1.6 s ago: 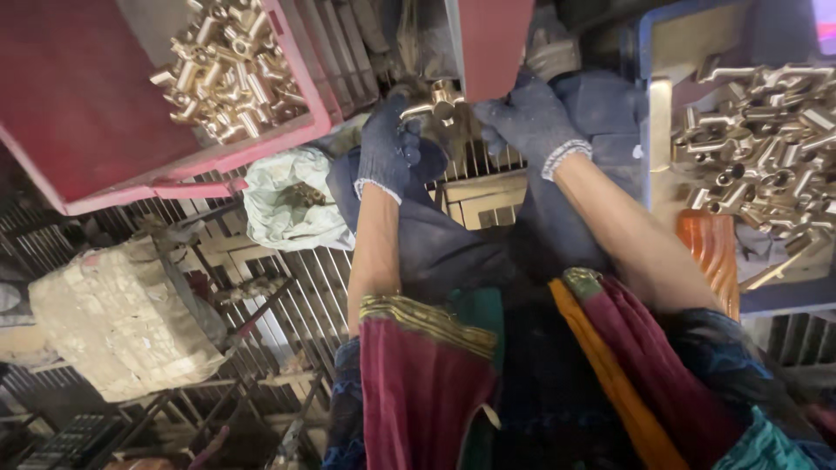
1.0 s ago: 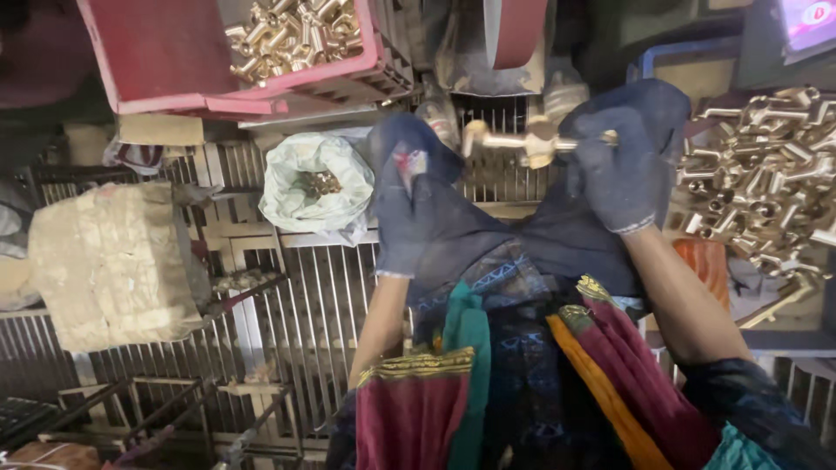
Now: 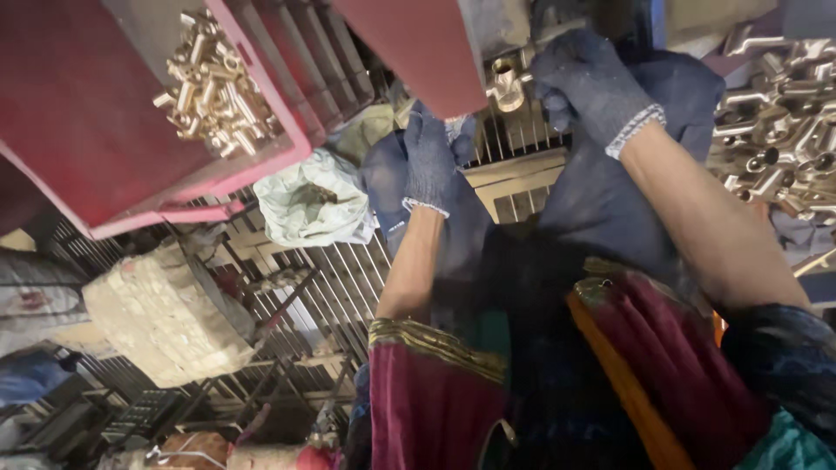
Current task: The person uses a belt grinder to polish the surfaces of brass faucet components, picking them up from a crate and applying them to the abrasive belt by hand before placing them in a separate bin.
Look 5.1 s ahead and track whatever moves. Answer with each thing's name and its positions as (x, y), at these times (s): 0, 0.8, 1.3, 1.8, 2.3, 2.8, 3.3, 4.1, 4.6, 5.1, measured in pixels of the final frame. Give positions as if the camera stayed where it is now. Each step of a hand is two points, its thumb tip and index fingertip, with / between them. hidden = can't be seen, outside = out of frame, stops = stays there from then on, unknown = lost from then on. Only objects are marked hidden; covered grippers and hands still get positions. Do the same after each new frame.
brass faucet body: (506, 85) (506, 92) (469, 134) (449, 91) (499, 165) (516, 114) (521, 67) (540, 52) (513, 74) (504, 211)
small pink and white rag: (455, 127) (423, 138) (400, 147) (411, 160) (423, 173) (426, 112) (445, 66) (453, 55) (450, 118) (448, 165)
left hand: (433, 104)/(440, 92) (441, 102)/(457, 106) (430, 153)/(409, 127) (402, 92)/(408, 93) (421, 189)/(413, 175) (440, 142)/(423, 106) (449, 80)/(443, 56) (457, 63)/(444, 37) (452, 119)/(443, 93) (473, 209)/(446, 168)
right hand: (537, 64)/(543, 60) (532, 72)/(530, 73) (519, 134)/(533, 80) (487, 86)/(490, 74) (535, 169)/(537, 149) (562, 120)/(580, 92) (548, 68)/(566, 35) (563, 57)/(578, 22) (550, 31)/(529, 43) (524, 195)/(501, 201)

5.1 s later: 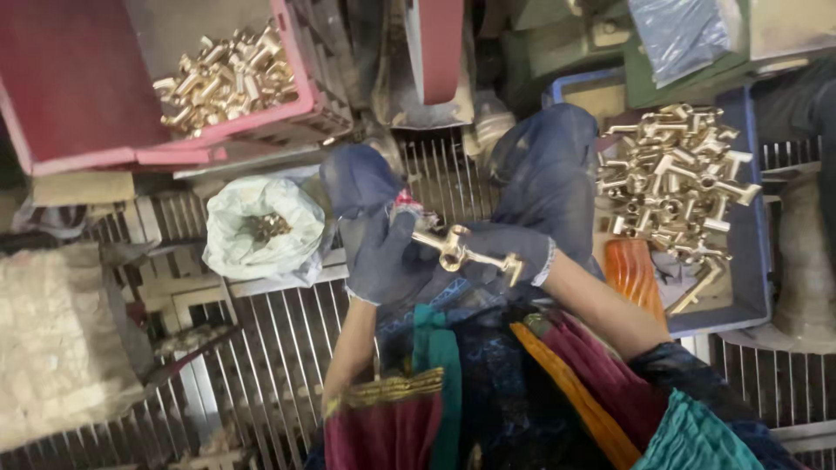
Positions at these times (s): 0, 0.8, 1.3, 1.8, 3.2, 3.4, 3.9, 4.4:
brass faucet body: (455, 249) (478, 137) (455, 148) (462, 166) (470, 170) (479, 139) (468, 138) (363, 231)
small pink and white rag: (410, 206) (417, 120) hidden hidden hidden hidden hidden hidden
left hand: (429, 247)/(409, 208) (422, 138)/(409, 117) (419, 142)/(418, 138) (430, 158)/(411, 148) (439, 166)/(424, 151) (420, 144)/(419, 129) (411, 121)/(427, 129) (330, 198)/(309, 185)
right hand: (471, 236)/(451, 244) (502, 133)/(514, 117) (484, 124)/(485, 122) (489, 142)/(493, 136) (493, 152)/(491, 148) (505, 132)/(513, 119) (483, 110)/(482, 116) (449, 258)/(443, 217)

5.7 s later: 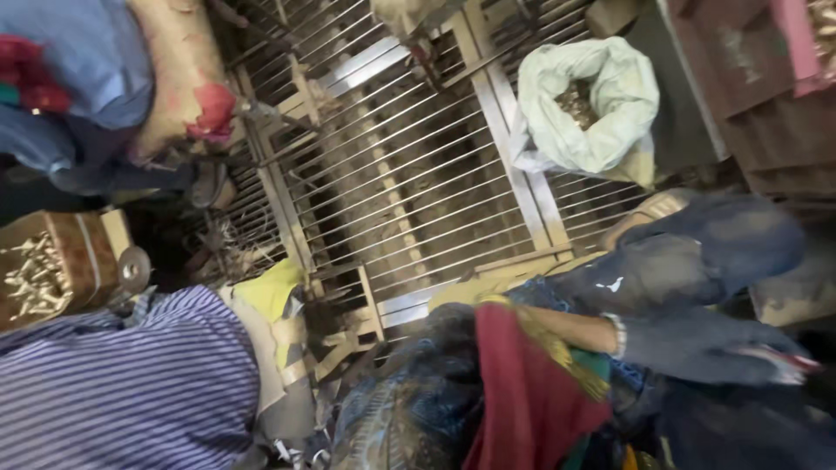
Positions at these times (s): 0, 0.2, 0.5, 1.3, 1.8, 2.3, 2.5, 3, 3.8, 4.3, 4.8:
brass faucet body: (760, 357) (771, 372) (821, 422) (817, 288) outside (788, 282) (810, 310) (804, 401) (809, 313) outside (823, 257)
small pink and white rag: (788, 363) (754, 289) (774, 313) outside outside outside (832, 299) (794, 322) (825, 312) outside (791, 192)
left hand: (653, 324)/(680, 306) (699, 286)/(714, 267) (763, 316)/(778, 302) (751, 249)/(758, 226) outside (781, 277)/(796, 243) (793, 244)/(782, 247) (764, 322)/(807, 306) (772, 235)/(776, 242) (800, 319)/(831, 299) (780, 218)/(807, 188)
right hand: (719, 287)/(735, 278) (737, 284)/(755, 272) outside outside outside outside outside (809, 435)/outside outside outside outside

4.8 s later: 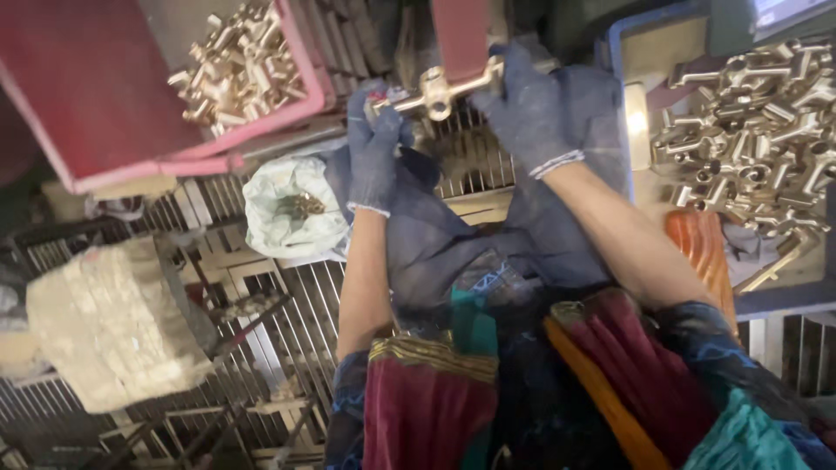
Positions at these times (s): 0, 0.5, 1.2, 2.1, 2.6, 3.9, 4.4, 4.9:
brass faucet body: (436, 94) (435, 93) (488, 130) (488, 68) (522, 140) (419, 81) (480, 183) (494, 157)
small pink and white rag: (378, 99) hidden hidden (444, 114) (427, 181) hidden (399, 161) (437, 120)
left hand: (395, 112)/(380, 87) (394, 87)/(403, 94) (420, 158)/(413, 135) (426, 98)/(434, 93) (421, 179)/(412, 156) (376, 84)/(377, 92) (410, 178)/(413, 159) (426, 136)/(447, 130)
right hand: (475, 97)/(499, 58) (465, 77)/(473, 70) (531, 133)/(537, 108) (526, 28)/(521, 49) (569, 125)/(561, 112) (446, 72)/(447, 76) (481, 203)/(472, 187) (516, 183)/(510, 128)

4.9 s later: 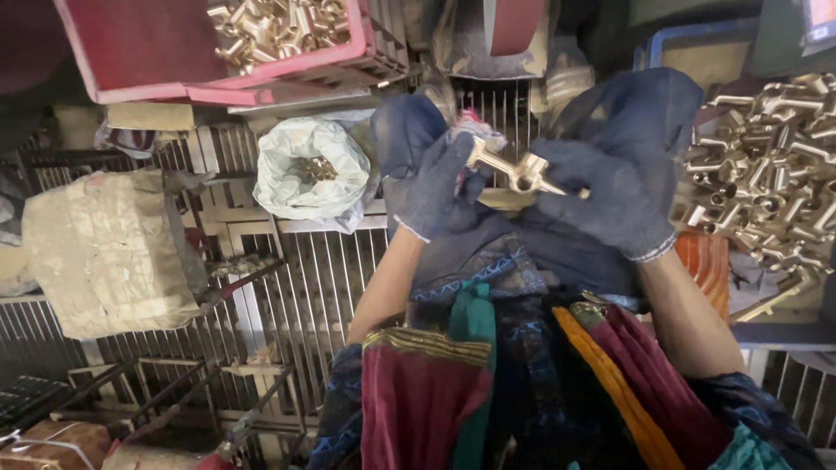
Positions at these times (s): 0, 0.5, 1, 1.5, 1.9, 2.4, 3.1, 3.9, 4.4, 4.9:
brass faucet body: (528, 174) (534, 84) (522, 83) (535, 76) (493, 129) (471, 83) (499, 159) (525, 83) (537, 89) (480, 71)
small pink and white rag: (474, 128) (454, 71) (444, 87) (434, 104) (425, 119) (425, 130) (427, 146) (460, 112) (479, 93) (413, 79)
left hand: (462, 142)/(482, 139) (457, 87)/(461, 84) (450, 96)/(459, 94) (467, 77)/(478, 83) (448, 146)/(437, 118) (427, 81)/(427, 84) (427, 157)/(434, 137) (455, 86)/(463, 83) (466, 86)/(476, 85) (436, 87)/(424, 62)
right hand: (548, 202)/(551, 147) (573, 86)/(587, 65) (563, 61)/(564, 64) (579, 51)/(572, 68) (534, 135)/(564, 83) (504, 84)/(512, 75) (533, 162)/(541, 141) (560, 60)/(563, 58) (572, 80)/(572, 81) (518, 87)/(545, 45)

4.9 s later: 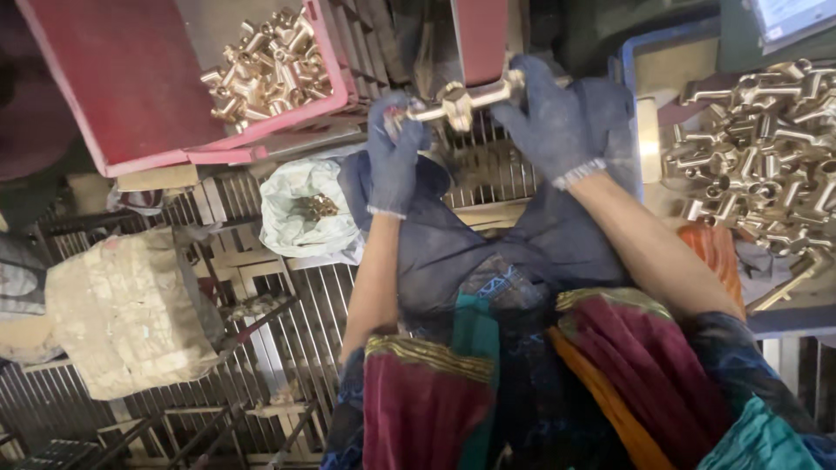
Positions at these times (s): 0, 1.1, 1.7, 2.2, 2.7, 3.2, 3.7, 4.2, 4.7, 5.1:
brass faucet body: (457, 104) (473, 174) (516, 155) (506, 109) (519, 102) (512, 94) (516, 102) (531, 181) (530, 205) (538, 130)
small pink and white rag: (393, 120) (406, 208) (440, 137) (432, 102) (434, 96) (437, 90) (442, 114) (447, 145) (462, 178) (465, 120)
left hand: (416, 125)/(402, 102) (389, 195)/(394, 181) (453, 176)/(441, 148) (444, 125)/(434, 105) (440, 108)/(454, 124) (441, 101)/(442, 93) (456, 105)/(468, 105) (438, 157)/(453, 137) (453, 185)/(453, 155) (470, 150)/(462, 116)
right hand: (497, 115)/(517, 72) (517, 168)/(517, 150) (565, 153)/(569, 133) (533, 109)/(550, 86) (527, 101)/(519, 102) (544, 81)/(556, 68) (532, 77)/(528, 86) (567, 206)/(583, 176) (595, 193)/(578, 192) (571, 124)/(584, 112)

